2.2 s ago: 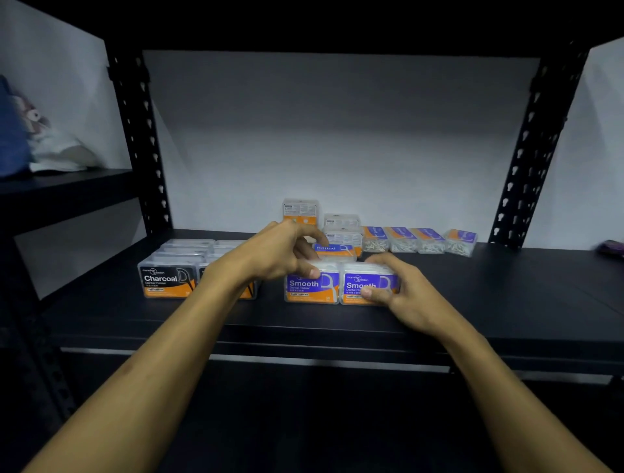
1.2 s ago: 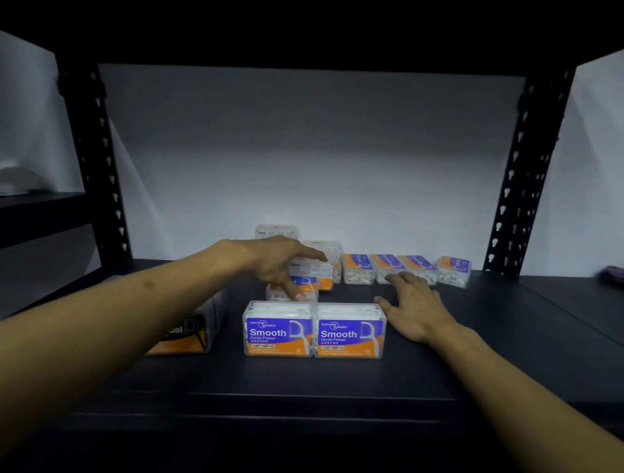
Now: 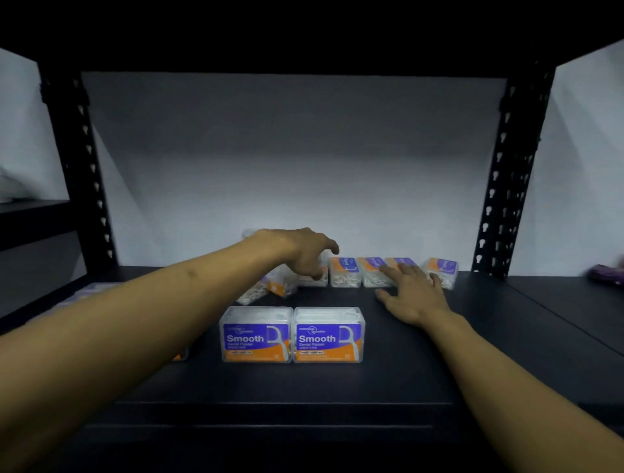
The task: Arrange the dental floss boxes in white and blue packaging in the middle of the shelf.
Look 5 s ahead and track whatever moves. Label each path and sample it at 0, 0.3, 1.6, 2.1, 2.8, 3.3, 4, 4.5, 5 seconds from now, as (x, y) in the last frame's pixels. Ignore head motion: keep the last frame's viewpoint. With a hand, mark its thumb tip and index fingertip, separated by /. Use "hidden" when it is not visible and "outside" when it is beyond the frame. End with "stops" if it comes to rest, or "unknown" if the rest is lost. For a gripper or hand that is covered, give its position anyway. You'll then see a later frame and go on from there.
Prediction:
white and blue Smooth floss box: (374, 271) (382, 282) (441, 327) (396, 263) (266, 288) (261, 302) (268, 306) (272, 304) (266, 305)
white and blue Smooth floss box: (403, 268) (412, 278) (489, 336) (457, 321) (405, 310) (391, 308) (349, 308) (332, 303) (331, 303)
left hand: (321, 272)/(337, 246) (369, 272)/(373, 246) (447, 346)/(449, 294) (400, 266)/(403, 241) (269, 280)/(268, 264) (259, 301)/(261, 287) (266, 290)/(272, 286) (278, 288)/(269, 291) (272, 292)/(266, 288)
right hand: (378, 290)/(382, 264) (389, 299)/(387, 273) (482, 333)/(513, 320) (467, 350)/(473, 311) (417, 314)/(416, 286) (397, 308)/(396, 283) (363, 276)/(345, 286) (324, 299)/(322, 292) (311, 341)/(323, 296)

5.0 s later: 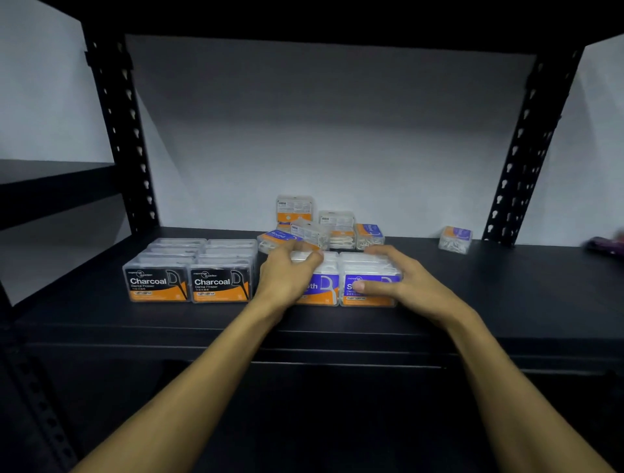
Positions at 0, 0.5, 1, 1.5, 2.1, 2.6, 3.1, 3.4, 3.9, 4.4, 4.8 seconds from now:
blue Round floss box: (309, 234) (309, 234) (309, 234) (309, 234) (309, 234) (312, 238) (305, 233) (298, 226) (295, 231) hidden hidden
white and blue Smooth floss box: (455, 239) (455, 239) (455, 239) (455, 239) (455, 239) (455, 239) (454, 239) (451, 239) (448, 240) (419, 246) (415, 251)
left hand: (321, 248)/(312, 246) (316, 251)/(299, 245) (314, 252)/(296, 245) (317, 242)/(290, 229) (291, 211)/(299, 203) (333, 213)/(311, 227) (306, 222)/(313, 211) (294, 217)/(299, 210) (283, 221)/(302, 216) (348, 235)/(345, 221) (345, 246)/(338, 227)
right hand: (358, 287)/(363, 253) (359, 288)/(367, 250) (356, 290)/(375, 246) (392, 245)/(392, 240) (414, 271)/(423, 269) (429, 253)/(455, 230) (429, 252)/(451, 240) (428, 252)/(450, 237) (430, 250)/(446, 239) (420, 247)/(433, 248) (421, 252)/(425, 234)

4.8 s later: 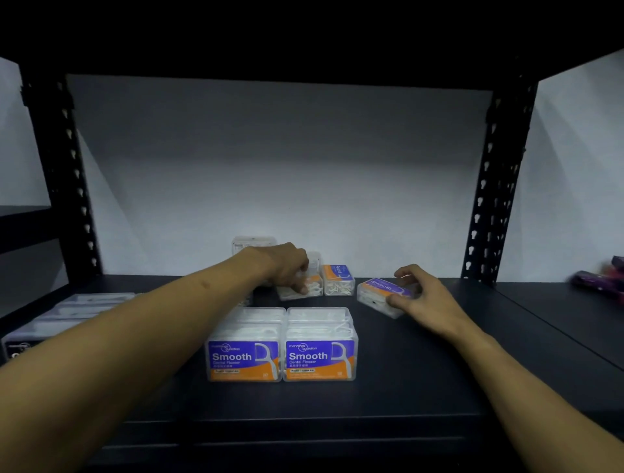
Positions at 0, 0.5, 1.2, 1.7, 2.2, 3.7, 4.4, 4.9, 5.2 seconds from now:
white and blue Smooth floss box: (308, 261) (308, 261) (308, 261) (300, 259) (298, 261) (290, 291) (267, 301) (259, 309) (259, 308)
white and blue Smooth floss box: (384, 296) (384, 297) (384, 298) (386, 298) (385, 298) (384, 311) (375, 313) (342, 306) (320, 304)
left hand: (307, 292)/(302, 269) (296, 263)/(321, 246) (304, 247)/(308, 239) (306, 262)/(303, 254) (299, 271)/(306, 244) (301, 300)/(303, 270) (255, 285)/(273, 282) (244, 294)/(267, 297) (243, 294)/(270, 300)
right hand: (390, 299)/(394, 278) (387, 299)/(391, 281) (385, 301)/(390, 285) (385, 301)/(390, 285) (386, 301)/(391, 288) (389, 309)/(381, 284) (382, 296)/(388, 299) (355, 294)/(350, 293) (338, 297)/(326, 295)

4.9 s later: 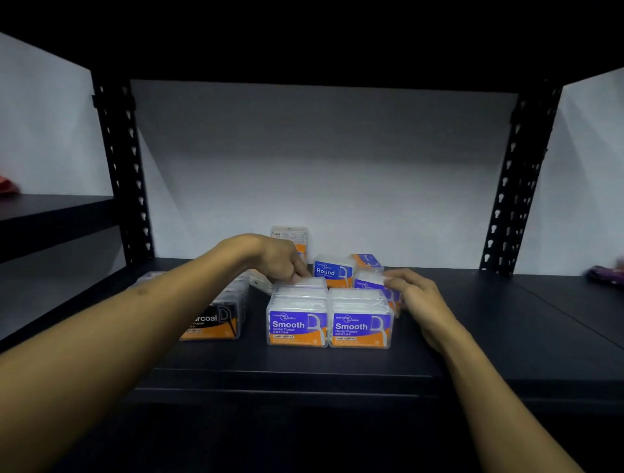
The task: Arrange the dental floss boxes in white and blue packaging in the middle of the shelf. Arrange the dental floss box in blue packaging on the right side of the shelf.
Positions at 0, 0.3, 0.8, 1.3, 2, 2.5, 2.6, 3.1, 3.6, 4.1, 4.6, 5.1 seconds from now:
white and blue Smooth floss box: (376, 288) (359, 285) (355, 286) stops
left hand: (291, 276)/(308, 279) (291, 275)/(312, 282) (314, 280)/(312, 282) (320, 278)/(306, 263) (316, 280)/(304, 272) (317, 279)/(303, 269) (317, 279)/(302, 271) (317, 279)/(301, 273) (315, 279)/(299, 273) (299, 254)/(292, 252) (277, 249)/(270, 235) (287, 255)/(281, 238)
right hand: (387, 278)/(381, 277) (372, 280)/(362, 279) (361, 268)/(351, 282) (362, 283)/(368, 268) (353, 279)/(362, 269) (360, 278)/(363, 271) (359, 278)/(361, 271) (361, 278)/(356, 275) (354, 282)/(354, 275) (404, 267)/(388, 281) (378, 276)/(372, 267) (351, 282)/(357, 268)

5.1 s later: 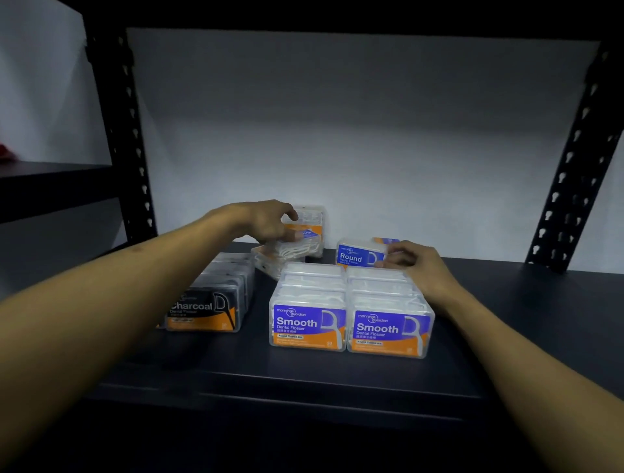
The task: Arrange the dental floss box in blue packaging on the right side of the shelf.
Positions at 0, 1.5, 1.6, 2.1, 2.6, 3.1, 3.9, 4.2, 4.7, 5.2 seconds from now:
blue Round floss box: (295, 241) (500, 252) (506, 273) (497, 320) (494, 327) (491, 332) (495, 338) (496, 335) (489, 332) (489, 332)
blue Round floss box: (362, 256) (604, 343) (604, 341) (597, 337) (594, 339) (593, 343) (590, 344) (606, 347) (605, 339) (605, 339)
left hand: (301, 236)/(294, 217) (501, 240)/(467, 218) (502, 255)/(468, 230) (498, 312)/(489, 289) (551, 324)/(523, 290) (552, 329)/(513, 302) (560, 334)/(517, 302) (560, 335)/(522, 301) (386, 230)/(376, 227) (288, 249)/(271, 241)
right hand: (375, 271)/(383, 255) (573, 351)/(591, 327) (582, 348)/(589, 319) (609, 343)/(592, 301) (587, 335)/(576, 298) (587, 338)/(576, 301) (585, 350)/(576, 301) (577, 344)/(578, 290) (484, 277)/(490, 248) (366, 236)/(368, 223)

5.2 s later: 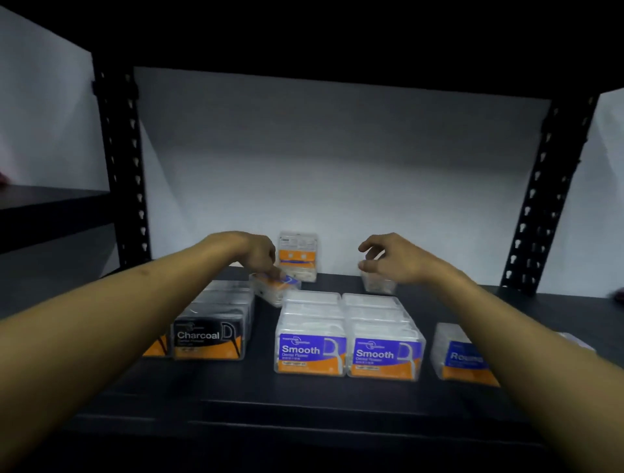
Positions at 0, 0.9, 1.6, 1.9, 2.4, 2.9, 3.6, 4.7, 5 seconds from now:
blue Round floss box: (275, 287) (277, 286) (320, 208) (379, 263) (409, 289) (410, 302) (407, 309) (433, 300) (463, 282)
blue Round floss box: (298, 248) (300, 249) (412, 234) (496, 282) (517, 300) (533, 316) (532, 307) outside (621, 288)
left hand: (285, 276)/(268, 267) (273, 282)/(266, 272) (328, 210)/(318, 184) (385, 262)/(358, 235) (404, 278)/(374, 249) (404, 287)/(376, 258) (405, 294)/(380, 264) (430, 282)/(400, 255) (463, 279)/(454, 244)
right hand: (358, 264)/(359, 251) (305, 260)/(309, 240) (411, 231)/(415, 232) (498, 280)/(497, 285) (543, 294)/(489, 271) (538, 288)/(507, 284) (533, 289)/(550, 297) (616, 285)/outside (622, 285)/outside

